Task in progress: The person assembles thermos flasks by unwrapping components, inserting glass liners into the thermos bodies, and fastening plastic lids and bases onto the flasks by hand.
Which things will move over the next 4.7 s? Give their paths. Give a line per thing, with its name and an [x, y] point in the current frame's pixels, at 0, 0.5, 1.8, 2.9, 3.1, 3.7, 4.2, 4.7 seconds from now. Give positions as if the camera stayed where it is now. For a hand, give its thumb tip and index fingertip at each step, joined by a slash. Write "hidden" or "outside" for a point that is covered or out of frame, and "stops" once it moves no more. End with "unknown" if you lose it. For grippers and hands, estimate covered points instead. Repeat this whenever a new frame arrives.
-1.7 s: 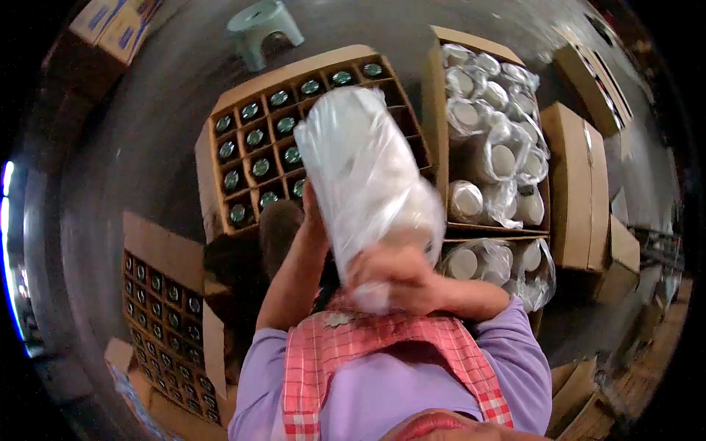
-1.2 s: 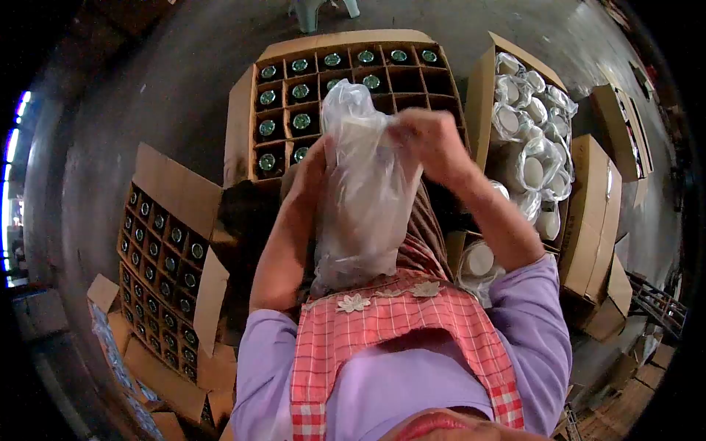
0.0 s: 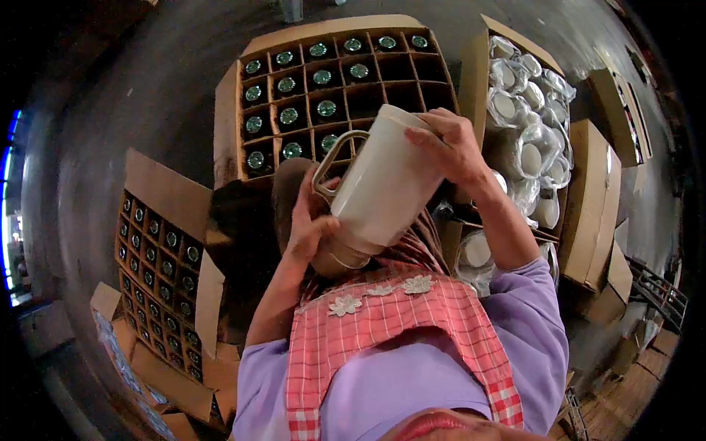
cream thermos body with handle: [384, 182] [338, 118] [296, 116] [258, 137] [262, 158] [324, 172] [353, 177] [361, 169]
cream cup lid: [338, 257] [338, 237] stops
cream ring-shaped thermos base: [414, 123] [418, 68] [403, 96] [402, 102] stops
silver glass liner: hidden hidden hidden [376, 104] [351, 177] [401, 229] [418, 209] [396, 196]
left hand: [344, 221]/[321, 169] [279, 181]/[253, 148] [240, 133]/[239, 128] [197, 159]/[211, 146] [195, 158]/[216, 133] [251, 129]/[277, 102] [299, 118]/[317, 114] [287, 168]/[283, 126]
right hand: [411, 137]/[411, 123] [416, 75]/[411, 70] [389, 106]/[390, 99] [387, 58]/[346, 33] [328, 131]/[320, 106] [417, 132]/[418, 124] [428, 227]/[439, 189] [415, 200]/[422, 166]

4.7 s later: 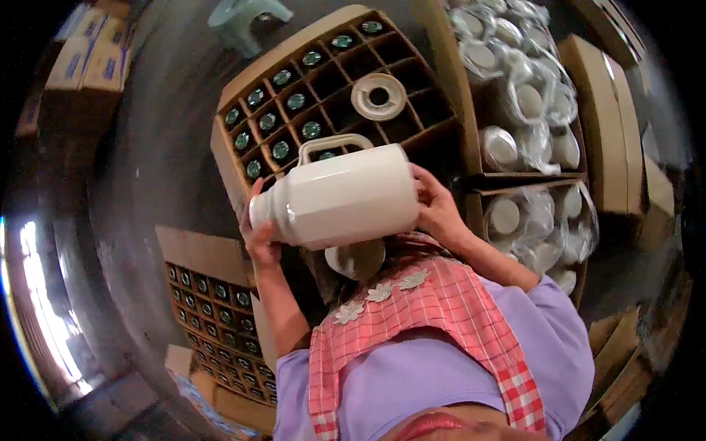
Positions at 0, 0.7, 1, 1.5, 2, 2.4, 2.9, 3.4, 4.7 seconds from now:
cream thermos body with handle: [340, 196] [383, 180] [360, 191] [317, 193] [291, 199] [300, 189] [306, 187] [303, 176] [318, 166]
cream ring-shaped thermos base: [378, 97] [378, 97] [378, 97] [378, 97] [366, 97] [329, 123] [337, 142] [353, 114] [365, 94]
silver glass liner: [380, 211] [342, 205] [297, 229] [303, 199] [309, 177] [326, 159] hidden hidden hidden
left hand: [271, 223]/[260, 181] [332, 248]/[263, 184] [311, 248]/[267, 195] [265, 208]/[273, 198] [258, 210]/[265, 201] [261, 213]/[269, 203] [262, 218]/[271, 207] [245, 225]/[242, 211] [251, 213]/[250, 198]
right hand: [403, 206]/[402, 167] [431, 145]/[405, 136] [419, 148]/[401, 148] [373, 114]/[374, 112] [366, 112]/[373, 100] [368, 171]/[351, 134] [373, 209]/[356, 158] [381, 88]/[353, 111] [397, 113]/[372, 110]

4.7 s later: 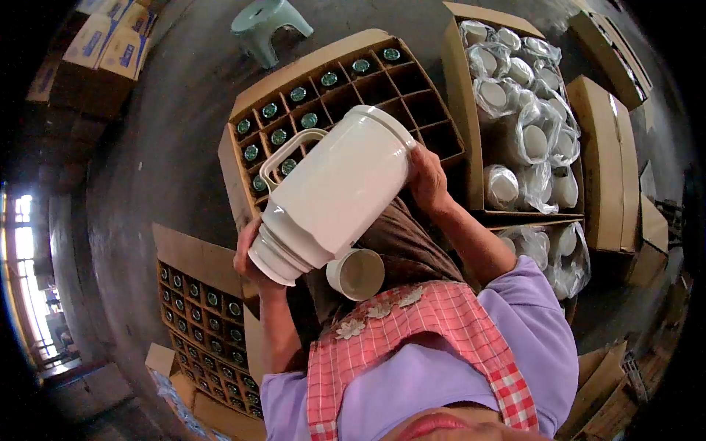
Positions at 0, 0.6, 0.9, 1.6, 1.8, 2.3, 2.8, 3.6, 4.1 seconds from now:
cream thermos body with handle: [334, 193] [342, 205] [366, 218] [387, 209] [420, 221] [400, 251] [285, 228] [281, 220] [327, 224]
cream cup lid: [355, 273] [355, 273] [355, 273] [355, 273] [355, 273] [344, 288] [364, 264] [371, 230] [369, 285]
cream ring-shaped thermos base: [385, 127] [407, 178] [426, 159] [489, 166] [509, 169] [442, 222] [236, 194] [213, 211] [292, 185]
left hand: [265, 231]/[264, 216] [272, 230]/[274, 210] [287, 247]/[279, 229] [301, 223]/[302, 203] [347, 249]/[335, 220] [330, 268]/[337, 210] [267, 260]/[250, 248] [284, 265]/[270, 256] [276, 241]/[280, 230]
right hand: [415, 150]/[390, 144] [401, 175]/[404, 156] [402, 152]/[395, 146] [477, 167]/[463, 153] [490, 167]/[481, 157] [444, 220]/[445, 213] [403, 273]/[395, 241] [386, 231]/[370, 215] [448, 206]/[446, 201]

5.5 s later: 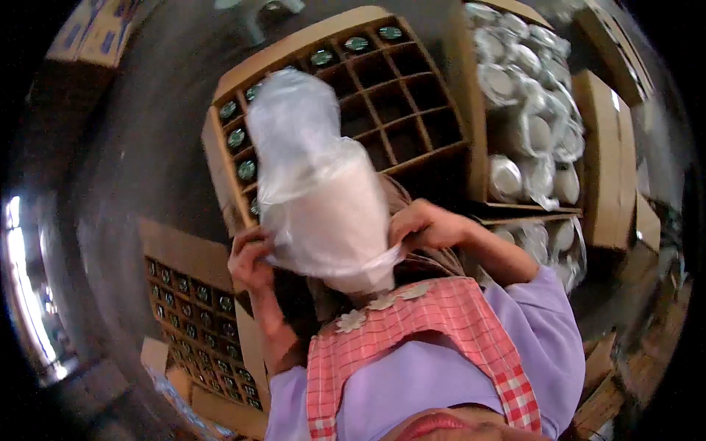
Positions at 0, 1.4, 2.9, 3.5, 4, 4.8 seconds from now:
cream thermos body with handle: [336, 215] [517, 125] hidden hidden hidden hidden
clear plastic bag: [309, 165] [547, 137] hidden hidden hidden hidden
left hand: [266, 245]/[264, 241] [335, 225]/[332, 207] [299, 194]/[298, 191] [286, 257]/[274, 241] [288, 182]/[281, 172] [320, 146]/[310, 127]
right hand: [405, 258]/[395, 250] [532, 150]/[531, 148] [422, 194]/[422, 193] [403, 233]/[406, 232] [418, 204]/[420, 205] [546, 93]/[546, 98]

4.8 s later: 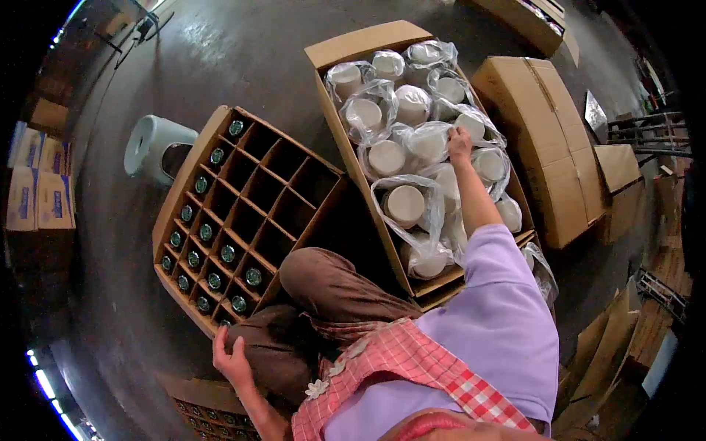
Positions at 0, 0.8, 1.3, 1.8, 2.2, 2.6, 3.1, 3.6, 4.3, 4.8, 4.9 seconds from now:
cream thermos body with handle: [430, 143] [235, 368] [241, 367] [303, 362] [297, 365] [291, 354] [265, 366] [220, 329] [188, 321] stops
clear plastic bag: [432, 143] [239, 384] [205, 362] [326, 288] [331, 238] [340, 300] stops
cream cup lid: hidden hidden [269, 406] [297, 395] [299, 393] [301, 390] [303, 388] [290, 357] stops
cream ring-shaped thermos base: hidden hidden [216, 337] [312, 342] [297, 348] [288, 331] [239, 330] [183, 349] [189, 280] [221, 219] [248, 208]
left hand: [237, 340]/[224, 326] [222, 351]/[248, 324] [208, 389]/[201, 352] [276, 366]/[272, 352] [308, 404]/[269, 366] [299, 396]/[270, 365] [297, 406]/[259, 374] [203, 382]/[203, 362] [189, 371]/[173, 358] [184, 356]/[189, 345] [186, 361]/[191, 351]
right hand: [446, 129]/[449, 133] outside [137, 270]/[149, 268] [290, 274]/[295, 272] [339, 286]/[343, 281] [315, 305]/[300, 289] [260, 327]/[267, 315] [232, 356]/[204, 333] [194, 265]/[200, 258] [248, 232]/[237, 226] [267, 222]/[257, 218]

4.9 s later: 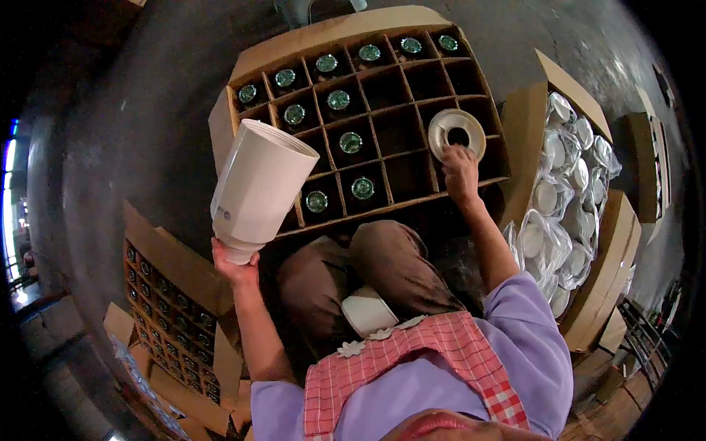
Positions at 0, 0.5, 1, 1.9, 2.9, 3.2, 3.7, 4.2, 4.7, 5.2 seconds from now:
cream thermos body with handle: [260, 187] [250, 212] [249, 239] [308, 308] [441, 371] [425, 320] [393, 298] [369, 297] [287, 264] [314, 258]
silver glass liner: [350, 142] [346, 143] [422, 332] [370, 289] [388, 360] [328, 306] [311, 277] [299, 255] [291, 238] [330, 223]
left hand: [208, 239]/[222, 226] [202, 270]/[211, 251] [180, 283]/[186, 253] [220, 318]/[239, 296] [413, 425]/[323, 439] [373, 420]/[281, 386] [299, 375]/[281, 311] [299, 308]/[299, 293] [266, 287]/[271, 271] [266, 286]/[269, 265]
right hand: [450, 162]/[448, 150] [351, 149]/[342, 130] [451, 279]/[367, 184] [425, 361]/[431, 341] [472, 307]/[427, 255] [475, 267]/[453, 228] [448, 261]/[453, 226] [428, 277]/[420, 257] [457, 178]/[462, 152] [460, 159]/[466, 143]

